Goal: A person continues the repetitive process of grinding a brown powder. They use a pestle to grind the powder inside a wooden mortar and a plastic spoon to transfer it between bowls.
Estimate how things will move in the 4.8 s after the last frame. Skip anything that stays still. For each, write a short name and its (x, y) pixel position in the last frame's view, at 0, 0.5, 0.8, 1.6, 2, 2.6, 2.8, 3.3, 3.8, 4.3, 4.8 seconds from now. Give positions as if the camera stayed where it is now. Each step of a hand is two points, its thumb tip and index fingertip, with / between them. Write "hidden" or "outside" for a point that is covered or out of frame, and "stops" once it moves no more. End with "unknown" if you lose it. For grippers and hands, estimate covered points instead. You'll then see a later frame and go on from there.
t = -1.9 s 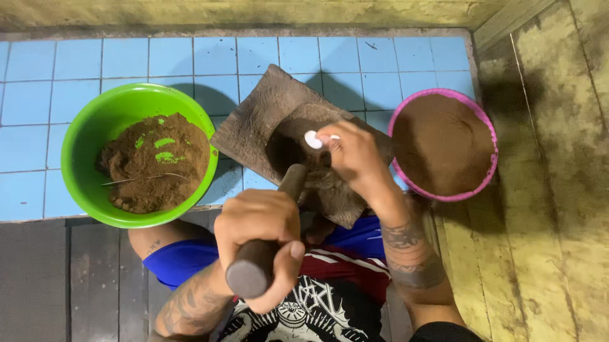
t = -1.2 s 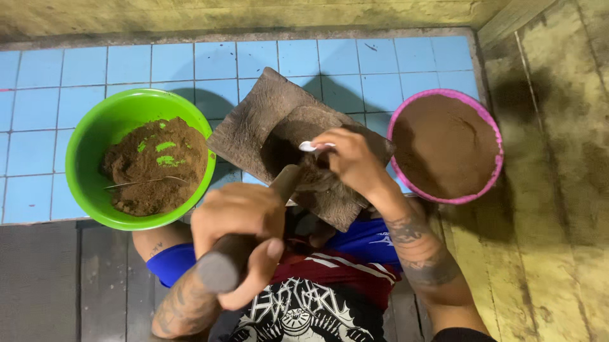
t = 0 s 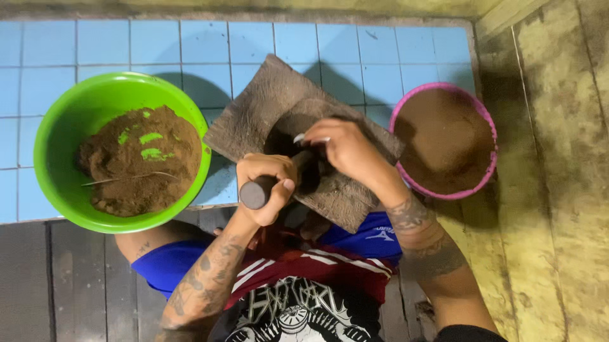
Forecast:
dark wooden pestle: (283, 172) (299, 184) (295, 177) (291, 179) (316, 171) (280, 218) (293, 177) (292, 208) (293, 180) (304, 167) (296, 220)
white plastic spoon: (314, 139) (334, 141) (320, 141) (316, 149) (338, 138) (327, 163) (340, 144) (319, 148) (318, 145) (321, 138) (322, 138)
left hand: (296, 177)/(282, 197) (306, 194)/(289, 216) (308, 188)/(292, 206) (308, 196)/(291, 213) (328, 192)/(306, 210) (302, 288)/(276, 298) (317, 200)/(306, 214) (329, 260)/(303, 283) (310, 193)/(295, 208) (325, 188)/(309, 202) (330, 296)/(300, 302)
right hand: (329, 139)/(304, 140) (337, 141)/(324, 144) (330, 154)/(316, 152) (330, 154)/(310, 151) (346, 145)/(331, 144) (337, 165)/(324, 168) (347, 145)/(334, 145) (319, 149)/(314, 154) (327, 153)/(313, 149) (323, 140)/(317, 142) (327, 136)/(316, 143)

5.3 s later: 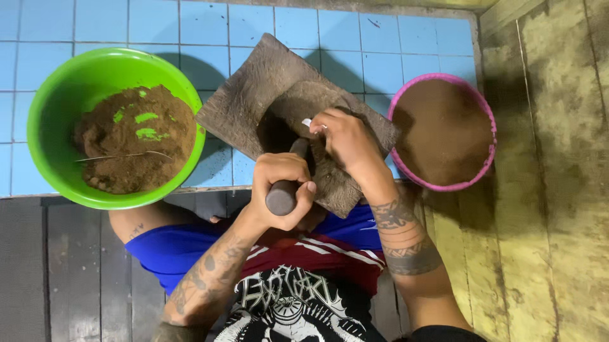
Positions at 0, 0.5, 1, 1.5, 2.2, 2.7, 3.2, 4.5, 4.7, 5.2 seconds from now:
dark wooden pestle: (293, 165) (290, 158) (274, 187) (293, 163) (289, 164) (271, 180) (297, 169) (282, 162) (274, 180) (285, 158)
white plastic spoon: (318, 125) (316, 124) (317, 126) (315, 132) (317, 128) (323, 118) (312, 139) (309, 131) (313, 140) (318, 123)
left hand: (313, 180)/(299, 198) (308, 180)/(293, 195) (303, 251)/(270, 265) (313, 182)/(296, 199) (312, 186)/(292, 202) (303, 221)/(273, 245) (324, 191)/(303, 211) (301, 177)/(287, 198) (304, 213)/(282, 240) (299, 168)/(283, 192)
right hand: (326, 128)/(317, 134) (329, 128)/(306, 132) (322, 129)/(308, 134) (323, 130)/(314, 141) (307, 130)/(313, 132) (320, 114)/(319, 120) (317, 138)/(306, 141) (311, 135)/(299, 137) (316, 144)/(310, 146) (315, 120)/(314, 127)

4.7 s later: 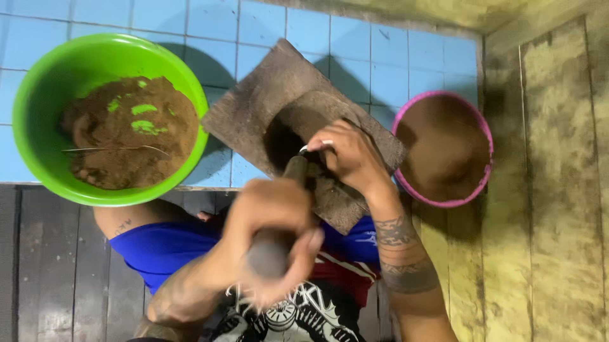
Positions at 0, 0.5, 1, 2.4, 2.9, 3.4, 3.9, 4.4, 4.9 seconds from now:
dark wooden pestle: (288, 194) (293, 165) (328, 175) (288, 186) (308, 189) (296, 176) (286, 196) (286, 168) (285, 168)
white plastic spoon: (318, 144) (325, 127) (324, 126) (324, 128) (313, 144) (323, 127) (324, 126) (333, 134) (362, 147)
left hand: (319, 232)/(293, 258) (308, 177)/(289, 200) (348, 190)/(318, 208) (299, 221)/(266, 246) (324, 213)/(300, 226) (312, 200)/(292, 209) (314, 243)/(283, 254) (301, 182)/(284, 199) (298, 181)/(279, 197)
right hand: (320, 148)/(314, 150) (322, 124)/(320, 132) (323, 124)/(317, 129) (326, 128)/(317, 130) (312, 150)/(303, 149) (329, 128)/(316, 131) (325, 125)/(319, 126) (334, 133)/(329, 134) (383, 139)/(371, 123)

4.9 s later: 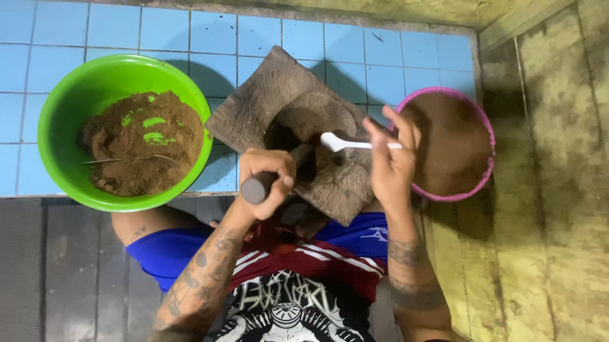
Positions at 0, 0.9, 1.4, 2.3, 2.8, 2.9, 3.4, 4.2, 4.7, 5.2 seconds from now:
dark wooden pestle: (284, 165) (299, 171) (295, 163) (294, 167) (299, 163) (292, 160) (281, 186) (293, 184) (290, 166) (292, 165)
white plastic spoon: (358, 144) (359, 135) (314, 142) (323, 123) (331, 125) (334, 125) (325, 132) (326, 130) (321, 143) (330, 127)
left hand: (295, 176)/(280, 193) (313, 178)/(299, 198) (313, 172)/(297, 189) (311, 181)/(295, 194) (317, 180)/(302, 193) (305, 172)/(290, 186) (300, 234)/(270, 260) (317, 231)/(297, 257) (305, 178)/(290, 195) (308, 178)/(293, 191)
right hand: (377, 136)/(365, 122) (363, 131)/(364, 131) (320, 153)/(306, 150) (337, 131)/(320, 124) (335, 122)/(328, 127) (340, 122)/(331, 126) (338, 133)/(320, 134) (335, 126)/(325, 133) (328, 152)/(316, 145) (340, 130)/(328, 134)

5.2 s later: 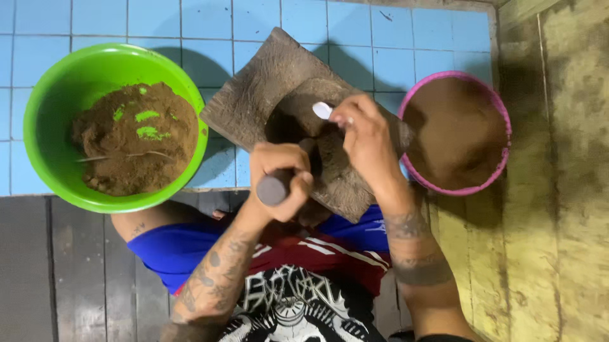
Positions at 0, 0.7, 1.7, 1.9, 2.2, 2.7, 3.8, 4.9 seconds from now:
dark wooden pestle: (294, 161) (302, 160) (295, 171) (290, 191) (298, 164) (282, 203) (314, 168) (289, 193)
white plastic spoon: (336, 116) (337, 115) (321, 134) (320, 141) (333, 122) (324, 132) (331, 121) (318, 143)
left hand: (311, 176)/(295, 189) (324, 177)/(305, 193) (319, 196)/(301, 212) (314, 268)/(290, 285) (310, 181)/(297, 202) (308, 271)/(278, 293) (335, 194)/(314, 207) (320, 241)/(288, 252)
right hand: (347, 119)/(334, 124) (339, 111)/(333, 118) (339, 145)/(312, 136) (326, 144)/(314, 146) (333, 119)/(328, 125) (339, 133)/(320, 138) (335, 125)/(328, 123) (343, 158)/(317, 152)

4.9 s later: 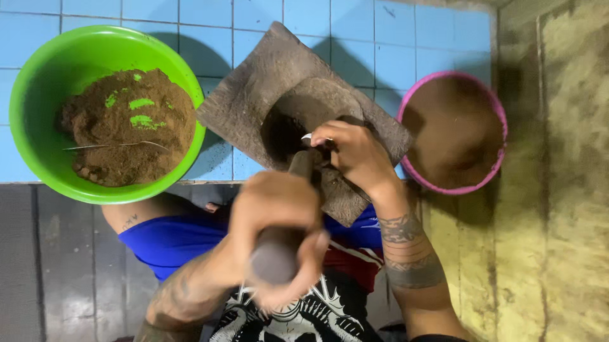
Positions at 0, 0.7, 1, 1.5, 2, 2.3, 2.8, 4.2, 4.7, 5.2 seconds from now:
dark wooden pestle: (295, 188) (304, 175) (287, 172) (296, 178) (303, 167) (285, 208) (311, 172) (295, 169) (309, 195) (296, 179)
white plastic spoon: (318, 138) (318, 135) (331, 116) (321, 134) (329, 122) (321, 130) (312, 124) (321, 87) (346, 122) hidden
left hand: (326, 238)/(292, 249) (327, 199)/(305, 219) (302, 217)/(280, 232) (325, 231)/(295, 243) (324, 198)/(306, 210) (314, 288)/(279, 314) (341, 211)/(321, 213) (313, 189)/(296, 201) (343, 242)/(320, 267) (319, 198)/(297, 222)
right hand: (342, 154)/(316, 147) (330, 147)/(314, 144) (332, 117)/(326, 127) (340, 142)/(320, 143) (331, 123)/(325, 131) (325, 131)/(315, 138) (324, 123)/(299, 125) (325, 82)/(310, 91) (351, 121)/(335, 121) (317, 133)/(307, 140)

